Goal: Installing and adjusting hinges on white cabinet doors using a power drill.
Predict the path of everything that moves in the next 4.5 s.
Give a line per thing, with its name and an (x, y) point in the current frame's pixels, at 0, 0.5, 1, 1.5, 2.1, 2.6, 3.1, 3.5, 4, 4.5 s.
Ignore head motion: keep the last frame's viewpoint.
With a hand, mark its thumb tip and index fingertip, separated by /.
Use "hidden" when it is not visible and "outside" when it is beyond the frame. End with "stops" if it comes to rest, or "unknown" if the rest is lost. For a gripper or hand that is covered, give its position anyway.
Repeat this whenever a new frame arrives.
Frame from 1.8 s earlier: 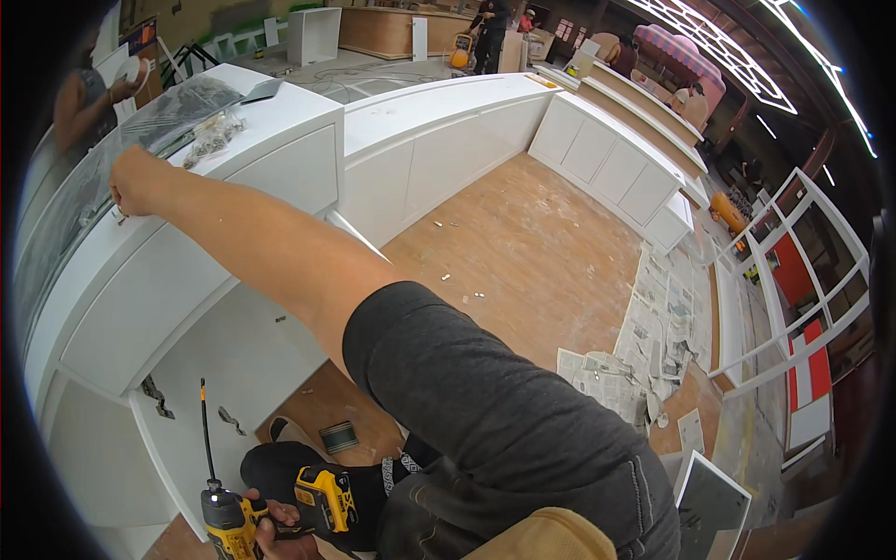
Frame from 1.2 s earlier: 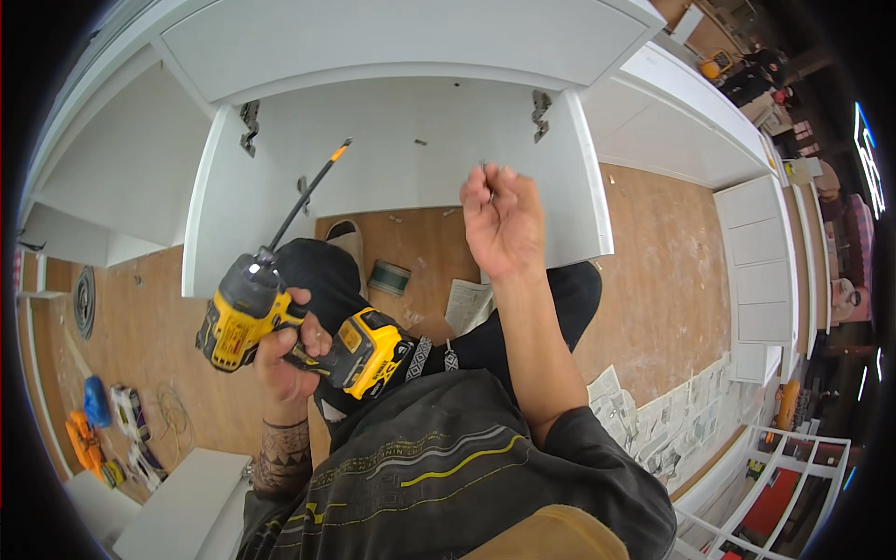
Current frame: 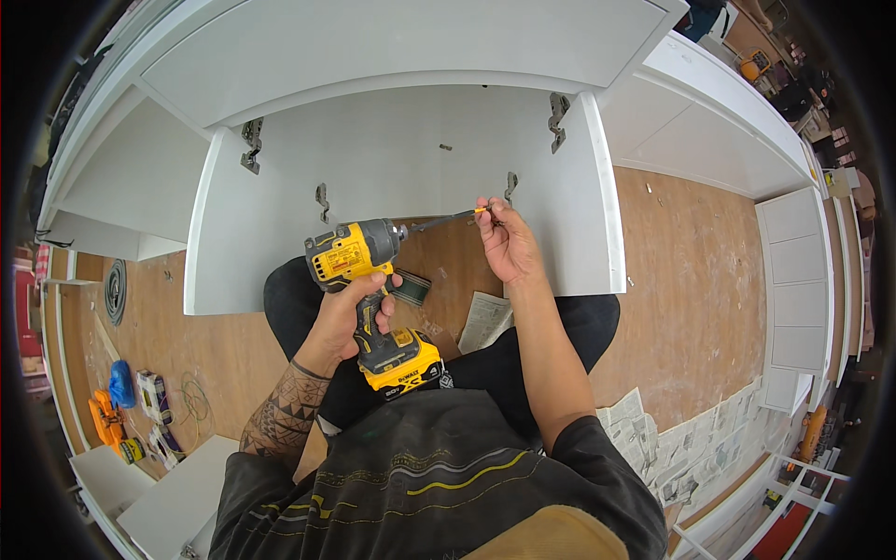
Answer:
yellow and black cordless drill: (367, 283) (364, 284) (376, 246) (414, 205) (449, 216) (452, 217) (453, 217) (454, 218) (458, 218) (467, 221)
small metal screw: (490, 207) (495, 218) (492, 166) (482, 162) (502, 182) (505, 183) hidden hidden hidden hidden
left hand: (380, 277)/(392, 275) (381, 281)/(390, 283) (385, 229)/(407, 243) (429, 189)/(436, 202) (456, 206)/(460, 217) (461, 205)/(466, 217) stops
right hand: (498, 205)/(495, 201) (502, 214)/(498, 211) (510, 199)/(485, 204) outside outside unknown

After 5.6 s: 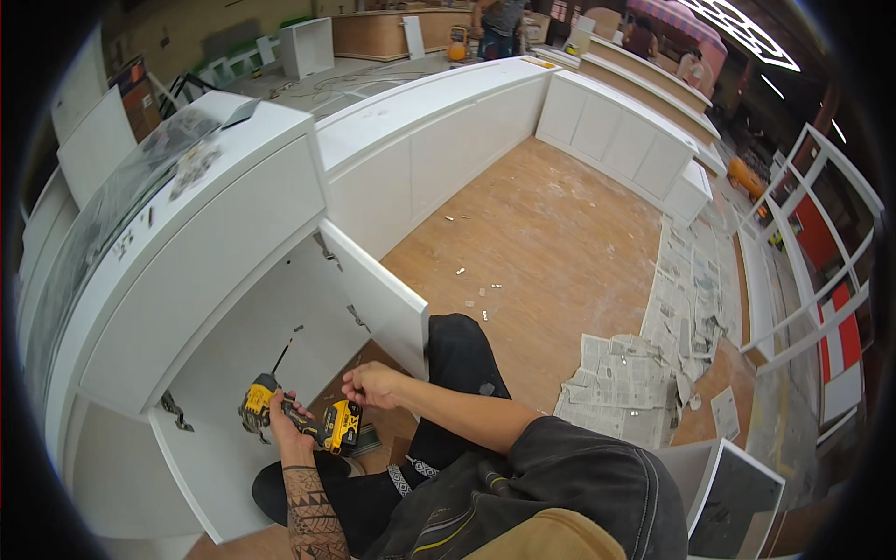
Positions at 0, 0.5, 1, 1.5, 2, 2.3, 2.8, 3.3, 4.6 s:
yellow and black cordless drill: (280, 412) (291, 406) (301, 406) (302, 406) (304, 404) (308, 409) (295, 407) (267, 415) (285, 406)
small metal screw: hidden (325, 336) (331, 318) (332, 314) (337, 322) (327, 324) (315, 349) hidden hidden
left hand: (279, 389)/(290, 394) (286, 390)/(299, 391) (302, 390)/(313, 389) (302, 390)/(313, 390) (304, 390)/(319, 390) (304, 390)/(320, 391) (293, 386)/(305, 394) (267, 394)/(275, 399) (294, 382)/(300, 384)
right hand: (352, 380)/(345, 378) (333, 330)/(330, 327) (333, 309)/(333, 313) (334, 308)/(335, 308) (338, 316)/(338, 317) (335, 336)/(335, 339) (373, 368)/(374, 375) (432, 428)/(437, 429) (376, 392)/(379, 396)

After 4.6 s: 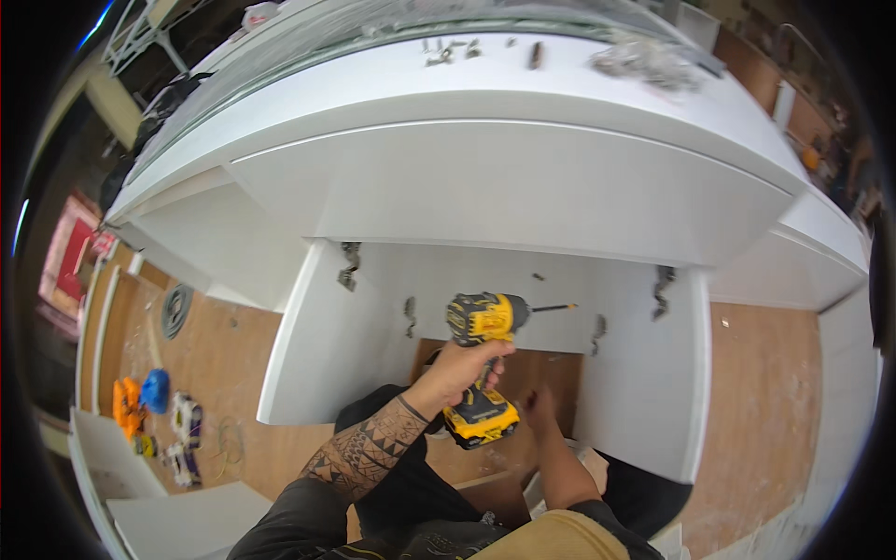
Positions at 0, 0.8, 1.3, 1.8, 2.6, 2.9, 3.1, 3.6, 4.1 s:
yellow and black cordless drill: (484, 350) (507, 347) (510, 341) (522, 347) (533, 349) (532, 348) (535, 349) (527, 347) (537, 349)
left hand: (519, 344)/(520, 348) (530, 344)/(533, 347) (536, 334)/(535, 348) (538, 336)/(542, 350) (549, 337)/(553, 350) (545, 338)/(551, 350) (550, 339)/(555, 351) (545, 335)/(545, 348) (551, 336)/(549, 347)
right hand: (547, 384)/(544, 390) (634, 323)/(629, 320) (624, 320)/(620, 317) (603, 325)/(601, 326) (592, 334)/(610, 333) (586, 336)/(601, 336) (594, 333)/(613, 331) (577, 342)/(583, 338) (569, 351)/(576, 342)

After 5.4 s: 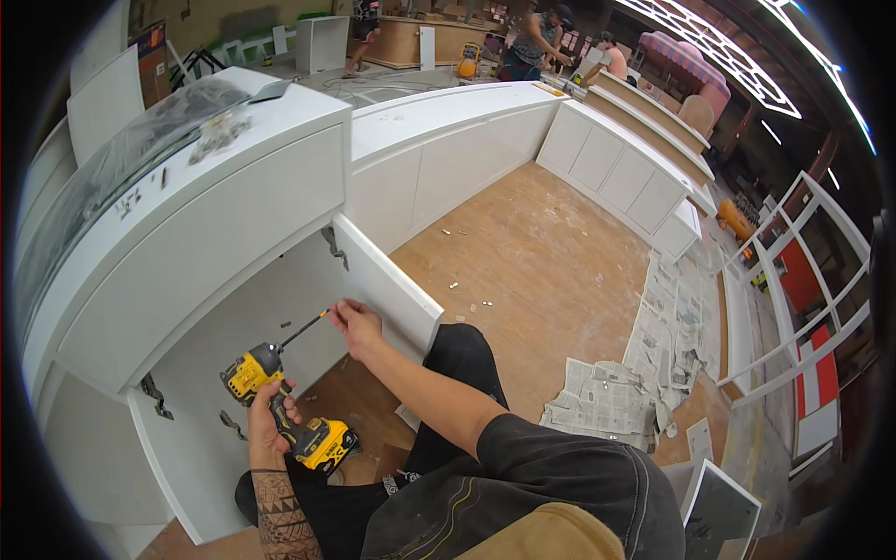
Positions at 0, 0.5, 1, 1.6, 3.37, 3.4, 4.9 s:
yellow and black cordless drill: (274, 398) (288, 373) (292, 347) (297, 343) (286, 346) (287, 344) (271, 384)
small metal screw: (330, 309) (340, 276) (346, 252) (349, 250) hidden hidden hidden
left hand: (273, 381)/(287, 385) (292, 351)/(302, 358) (296, 329)/(305, 336) (299, 324)/(310, 328) (288, 322)/(300, 334) (288, 321)/(299, 333) (271, 361)/(285, 364)
right hand: (339, 304)/(340, 301) (346, 267)/(345, 265) (347, 248)/(343, 248) (349, 252)/(351, 249) (329, 292)/(330, 273) (329, 295)/(327, 277) (341, 253)/(339, 260)

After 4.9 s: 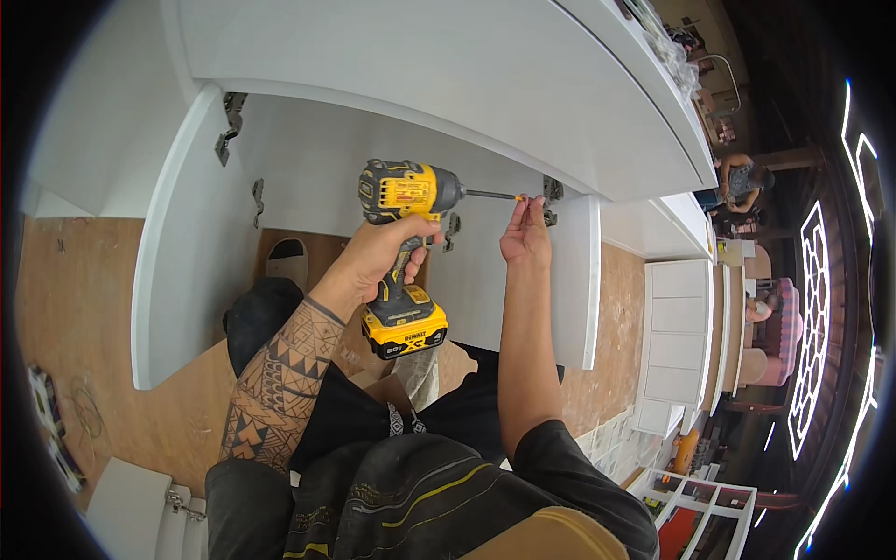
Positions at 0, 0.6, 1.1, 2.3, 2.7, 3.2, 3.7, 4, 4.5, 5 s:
yellow and black cordless drill: (405, 235) (409, 231) (432, 230) (462, 219) (460, 218) (458, 217) (459, 219) (456, 223) (457, 222) (438, 230)
small metal screw: (528, 199) (529, 194) (528, 198) (556, 201) (555, 200) (555, 200) (554, 202) hidden hidden hidden
left hand: (435, 221)/(437, 235) (441, 222)/(440, 232) (457, 217)/(455, 232) (486, 214)/(481, 227) (486, 214)/(479, 227) (484, 212)/(477, 223) (486, 212)/(480, 226) (482, 212)/(477, 227) (483, 211)/(480, 222) (458, 233)/(451, 240)
right hand: (542, 198)/(529, 197) (544, 184)/(533, 186) (533, 198)/(525, 194) (544, 206)/(557, 199) (545, 205)/(559, 198) (544, 209)/(557, 199) (541, 209)/(554, 199) (521, 211)/(523, 203) (516, 228)/(519, 217) (490, 226)/(474, 222)

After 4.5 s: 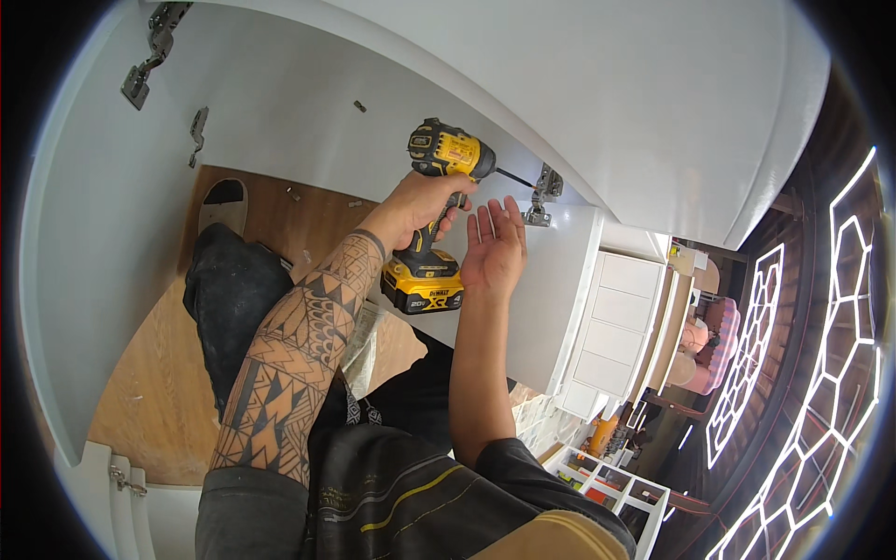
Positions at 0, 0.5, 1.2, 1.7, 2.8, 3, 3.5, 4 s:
yellow and black cordless drill: (440, 193) (415, 200) (368, 298) (376, 289) (369, 305) (366, 304) (365, 302) (358, 272)
small metal screw: hidden hidden hidden hidden (265, 169) (284, 168) (286, 164) (298, 150)
left hand: (474, 188)/(466, 197) (440, 208)/(428, 213) unknown
right hand: (504, 213)/(507, 198) (478, 207)/(456, 194) (367, 290)/(361, 286) (370, 277)/(367, 275) (368, 291)/(352, 279) (364, 291)/(346, 280) (362, 291)/(341, 278) (358, 258)/(338, 250)

